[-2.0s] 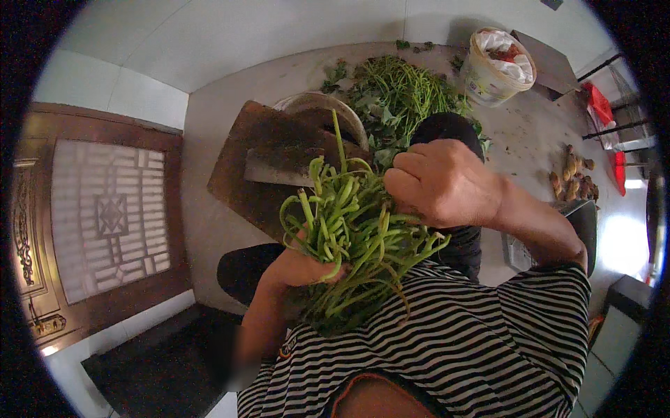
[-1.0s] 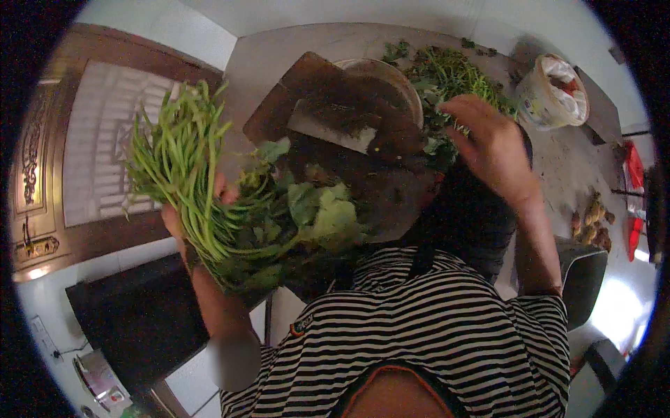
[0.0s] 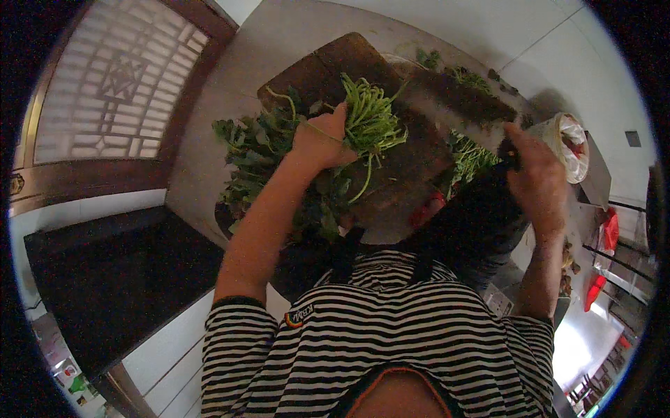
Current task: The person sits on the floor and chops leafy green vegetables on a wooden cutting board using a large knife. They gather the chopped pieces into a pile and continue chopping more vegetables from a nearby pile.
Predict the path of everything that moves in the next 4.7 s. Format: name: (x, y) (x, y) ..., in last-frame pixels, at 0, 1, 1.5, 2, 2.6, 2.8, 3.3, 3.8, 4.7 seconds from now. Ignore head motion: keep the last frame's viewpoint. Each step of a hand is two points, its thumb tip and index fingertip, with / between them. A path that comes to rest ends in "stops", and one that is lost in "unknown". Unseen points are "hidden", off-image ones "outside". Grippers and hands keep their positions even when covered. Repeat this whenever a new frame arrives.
bunch of leafy green vines: (298, 152) (309, 157) (313, 155) (321, 150) (298, 142) stops
large cleaver: (466, 108) (382, 98) (383, 98) (387, 99) (461, 53) (415, 51) (378, 85) (426, 40) (363, 78)
left hand: (351, 151)/(341, 105) (303, 101)/(282, 81) (317, 101)/(327, 90) (379, 106)/(346, 92) (347, 123)/(343, 89) (349, 120)/(353, 96) (350, 122)/(352, 94) (351, 130)/(350, 109) (352, 127)/(352, 109)
right hand: (522, 166)/(512, 125) (405, 157)/(416, 144) (405, 157)/(416, 147) (406, 158)/(417, 147) (457, 105)/(471, 88) (418, 108)/(435, 94) (402, 127)/(412, 116) (421, 96)/(435, 81) (400, 117)/(412, 104)

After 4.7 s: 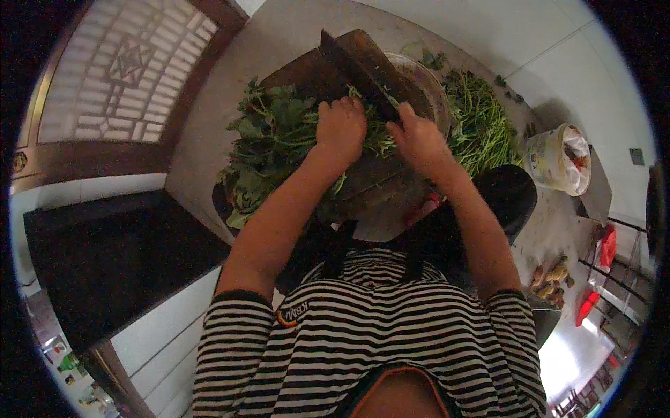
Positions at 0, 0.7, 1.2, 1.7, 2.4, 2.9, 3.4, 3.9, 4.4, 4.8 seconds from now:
large cleaver: (361, 75) (358, 68) (424, 57) (358, 77) (355, 70) (438, 66) (381, 80) (415, 63) (419, 63) (367, 72)
left hand: (350, 123)/(351, 105) (349, 127)/(351, 108) (354, 122)/(352, 106) (353, 119)/(352, 105) (353, 123)/(350, 102) (358, 116)/(347, 92) (359, 119)/(349, 97) (359, 118)/(347, 93) (360, 118)/(348, 91) (346, 130)/(332, 95)
right hand: (396, 115)/(409, 103) (392, 111)/(406, 103) (408, 110)/(425, 97) (389, 117)/(402, 105) (386, 101)/(401, 94) (427, 116)/(444, 104) (408, 123)/(422, 118) (413, 112)/(429, 103) (403, 116)/(421, 106) (390, 122)/(402, 114)

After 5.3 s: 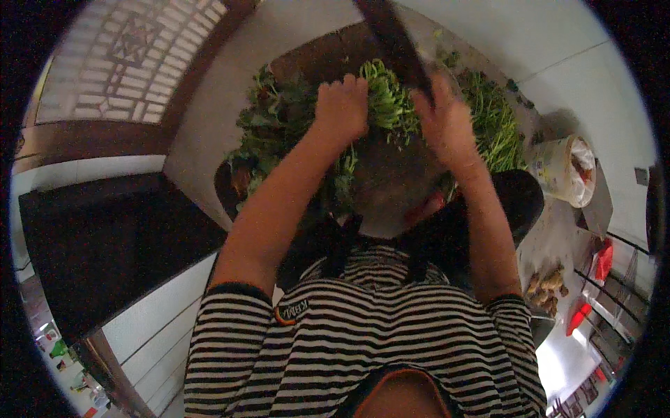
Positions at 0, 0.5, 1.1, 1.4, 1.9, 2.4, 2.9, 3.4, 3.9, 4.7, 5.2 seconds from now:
large cleaver: (393, 40) (435, 37) (411, 53) (378, 55) (420, 28) (365, 54) (408, 52) (445, 62) (399, 61) (429, 60) (408, 59)
left hand: (354, 116)/(355, 92) (356, 120)/(358, 93) (358, 115)/(358, 94) (355, 120)/(357, 94) (358, 122)/(366, 92) (360, 121)/(364, 96) (359, 119)/(360, 98) (366, 119)/(361, 95) (369, 119)/(358, 92) (371, 118)/(356, 87) (376, 112)/(358, 79)
right hand: (413, 92)/(430, 85) (416, 84)/(436, 75) (421, 105)/(436, 92) (406, 106)/(421, 97) (406, 69)/(422, 59) (392, 93)/(405, 84) (412, 97)/(429, 88) (433, 121)/(450, 113) (418, 124)/(432, 112) (424, 108)/(440, 98) (422, 125)/(439, 114)

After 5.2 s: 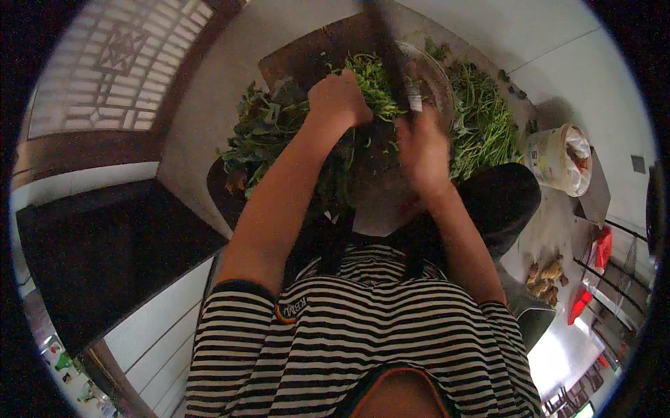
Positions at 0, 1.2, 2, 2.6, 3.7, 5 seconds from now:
large cleaver: (390, 54) (388, 54) (407, 68) (426, 96) (384, 44) (366, 62)
left hand: (363, 110)/(343, 78) (360, 112)/(341, 87) (360, 111)/(341, 82) (361, 110)/(347, 82) (366, 131)/(369, 99) (368, 134)/(371, 101)
right hand: (408, 121)/(424, 108) (398, 112)/(415, 102) (409, 127)/(426, 108) (429, 156)/(444, 139) (419, 92)/(430, 81) (400, 100)/(411, 90)

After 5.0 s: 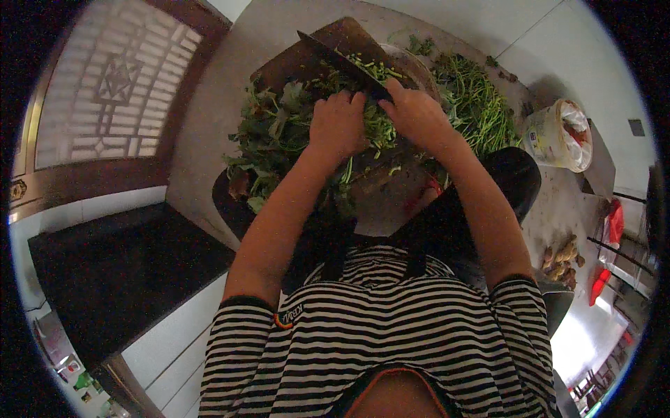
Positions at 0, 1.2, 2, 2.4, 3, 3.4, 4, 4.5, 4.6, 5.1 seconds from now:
large cleaver: (345, 66) (375, 54) (358, 49) (381, 65) (392, 94) (476, 48) (364, 64) (481, 4) (452, 22) (352, 59)
left hand: (358, 134)/(357, 102) (362, 120)/(344, 88) (358, 119)/(346, 85) (357, 117)/(344, 84) (361, 115)/(337, 74) (369, 118)/(343, 86) (366, 121)/(341, 85) (347, 130)/(337, 102) (343, 124)/(338, 99) (338, 113)/(342, 96)
right hand: (383, 97)/(393, 86) (409, 101)/(421, 84) (391, 83)/(400, 67) (405, 110)/(416, 96) (401, 149)/(412, 136) (431, 106)/(440, 98) (391, 120)/(403, 110) (442, 53)/(461, 52) (424, 72)/(438, 67) (384, 98)/(397, 85)

